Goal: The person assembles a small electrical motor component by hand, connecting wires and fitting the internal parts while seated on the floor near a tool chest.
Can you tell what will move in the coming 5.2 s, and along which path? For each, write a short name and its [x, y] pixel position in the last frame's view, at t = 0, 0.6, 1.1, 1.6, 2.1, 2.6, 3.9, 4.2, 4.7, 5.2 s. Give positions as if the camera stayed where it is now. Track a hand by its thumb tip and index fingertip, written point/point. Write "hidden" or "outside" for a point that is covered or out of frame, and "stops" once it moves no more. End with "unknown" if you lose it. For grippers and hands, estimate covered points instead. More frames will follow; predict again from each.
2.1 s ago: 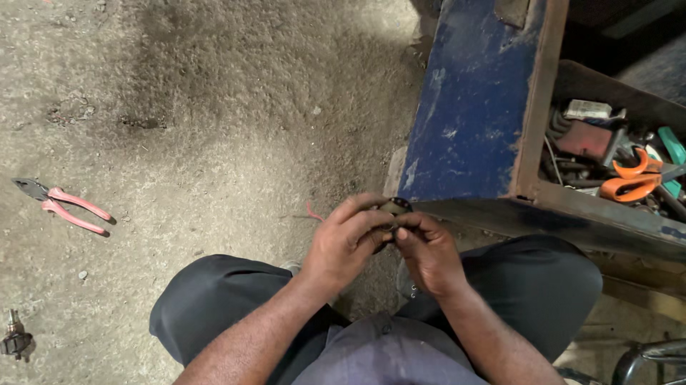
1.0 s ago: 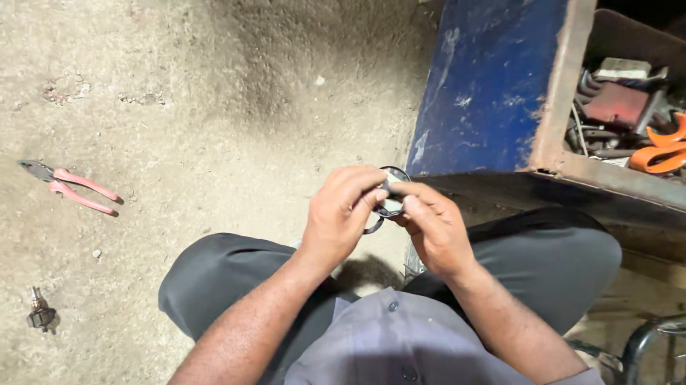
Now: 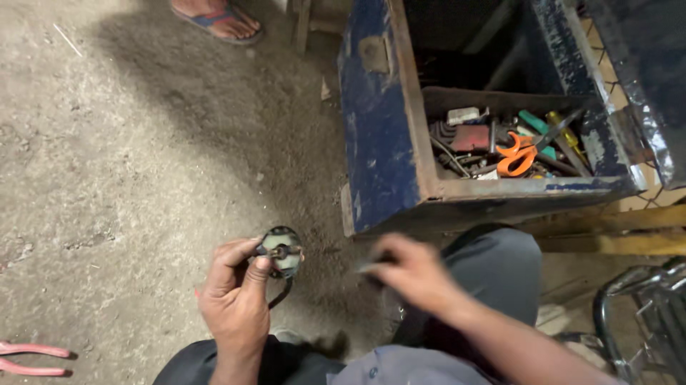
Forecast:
round motor end cap with wires: [279, 252] [389, 227] [428, 203] [424, 194] [439, 213] [428, 235] [412, 228] [412, 183] hidden hidden
dark sandpaper strip: [371, 269] [419, 217] [442, 219] [458, 223] [457, 215] [440, 198] [424, 192] stops
left hand: [267, 257]/[258, 244] [391, 208]/[388, 194] [423, 210]/[432, 197] [421, 203]/[428, 183] [450, 202]/[455, 175] [434, 206]/[423, 195] [419, 203]/[411, 192] [416, 187]/[408, 184] [412, 194]/[412, 188] [406, 193]/[406, 191]
right hand: [371, 267]/[373, 254] [434, 219]/[429, 193] [445, 216]/[439, 171] [442, 200]/[432, 188] [444, 197]/[432, 195] [440, 202]/[433, 194] [430, 210]/[423, 178] [428, 201]/[423, 169] [430, 201]/[426, 170] [424, 218]/[428, 171]

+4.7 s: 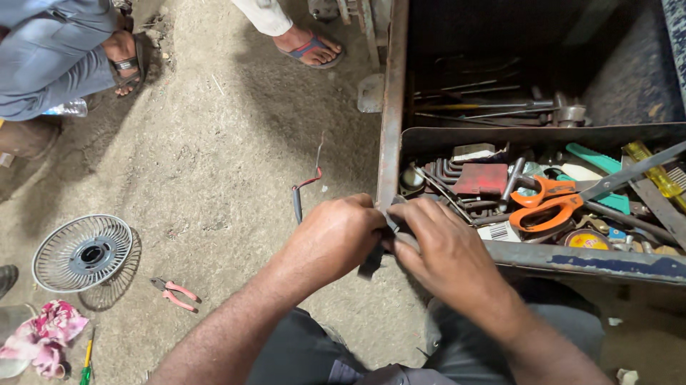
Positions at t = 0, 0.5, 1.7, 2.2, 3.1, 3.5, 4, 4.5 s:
right hand: [394, 246]/[392, 211] [384, 263]/[394, 212] stops

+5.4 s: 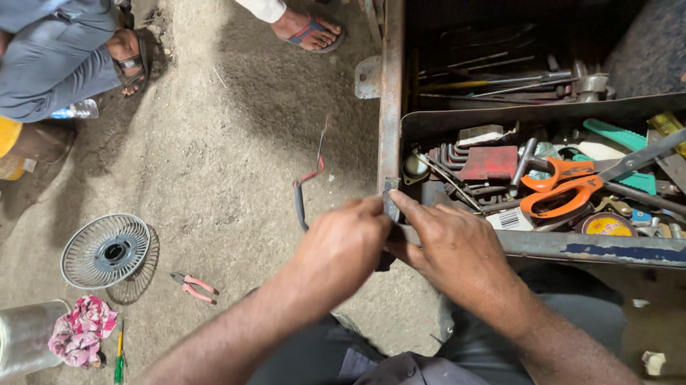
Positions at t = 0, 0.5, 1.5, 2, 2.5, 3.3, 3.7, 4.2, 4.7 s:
round motor end cap with wires: hidden hidden hidden [282, 291] [228, 344] [280, 285] [260, 289] stops
dark sandpaper strip: [391, 222] [390, 218] [377, 222] [333, 260] [289, 288] hidden hidden hidden hidden
left hand: [378, 238]/[378, 231] [377, 241]/[376, 234] [347, 253]/[343, 251] [280, 262]/[284, 250] [226, 320]/[233, 311] [267, 288]/[273, 267] [254, 291]/[254, 272] [247, 286]/[249, 272] [252, 282]/[254, 276]
right hand: [397, 245]/[394, 187] [392, 242]/[393, 188] [380, 243]/[383, 188] [347, 273]/[330, 258] [293, 297]/[288, 283] [284, 278]/[286, 261] [265, 282]/[256, 262] [270, 281]/[264, 271] [269, 284]/[264, 272]

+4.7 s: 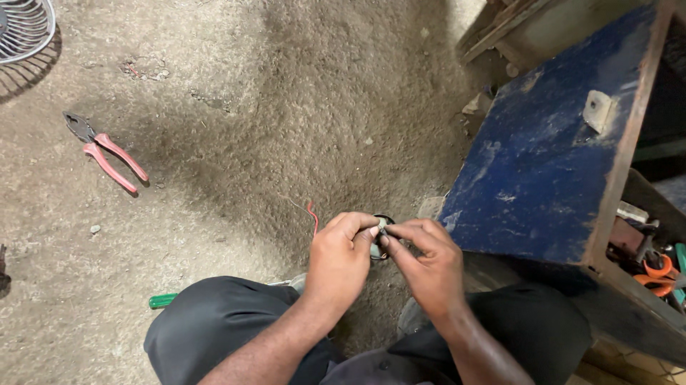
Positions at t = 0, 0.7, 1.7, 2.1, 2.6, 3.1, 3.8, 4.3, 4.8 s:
round motor end cap with wires: [381, 236] [382, 227] [379, 224] [379, 224] [390, 232] [391, 232] stops
left hand: [371, 228]/[373, 222] [371, 231]/[371, 206] [373, 231]/[371, 205] [372, 231]/[370, 205] [375, 234]/[382, 207] [383, 245]/[386, 218] [383, 236]/[388, 221] [384, 233]/[382, 220] [381, 237]/[386, 225]
right hand: [387, 241]/[391, 225] [386, 234]/[389, 217] [386, 231]/[390, 220] [385, 231]/[388, 218] [395, 232]/[397, 198] [389, 234]/[389, 211] stops

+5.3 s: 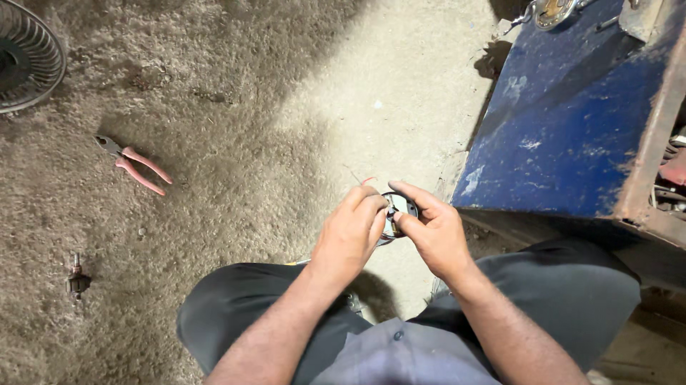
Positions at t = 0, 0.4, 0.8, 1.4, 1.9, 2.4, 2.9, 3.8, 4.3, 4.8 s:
left hand: [384, 214]/[385, 203] [380, 208]/[379, 200] [384, 217]/[384, 205] [382, 213]/[380, 199] [383, 213]/[382, 202] [377, 207]/[372, 198] [374, 210]/[372, 202] [374, 208]/[370, 199] [379, 211]/[378, 204] [385, 214]/[388, 199]
right hand: [396, 216]/[391, 184] [394, 216]/[389, 187] [397, 213]/[393, 186] [397, 213]/[392, 185] [398, 213]/[394, 186] [409, 204]/[389, 192] [408, 195]/[386, 194] [403, 203]/[383, 195] [409, 198]/[387, 191] [410, 195]/[387, 189]

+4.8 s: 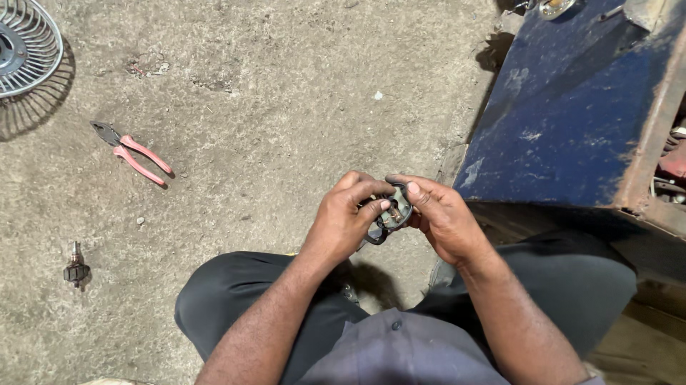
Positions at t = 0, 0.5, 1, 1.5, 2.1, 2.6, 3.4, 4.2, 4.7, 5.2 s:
round motor end cap with wires: [392, 205] [389, 200] [379, 199] [378, 204] [599, 257] [605, 225] [622, 227] hidden hidden hidden
dark sandpaper strip: hidden [379, 236] [379, 236] [384, 232] outside outside outside outside outside outside
left hand: [388, 205]/[390, 190] [380, 187]/[383, 178] [376, 168]/[380, 162] [388, 167]/[389, 163] [642, 221]/[622, 209] [637, 199]/[624, 187] [636, 196]/[618, 189] [627, 193]/[618, 190] stops
right hand: [412, 186]/[389, 181] [410, 186]/[396, 175] [404, 196]/[402, 185] [383, 231]/[387, 226] [625, 243]/[632, 222] [668, 242]/outside [621, 218]/[667, 167] [603, 224]/[652, 161] [606, 228]/[657, 162] [599, 227]/[649, 161]

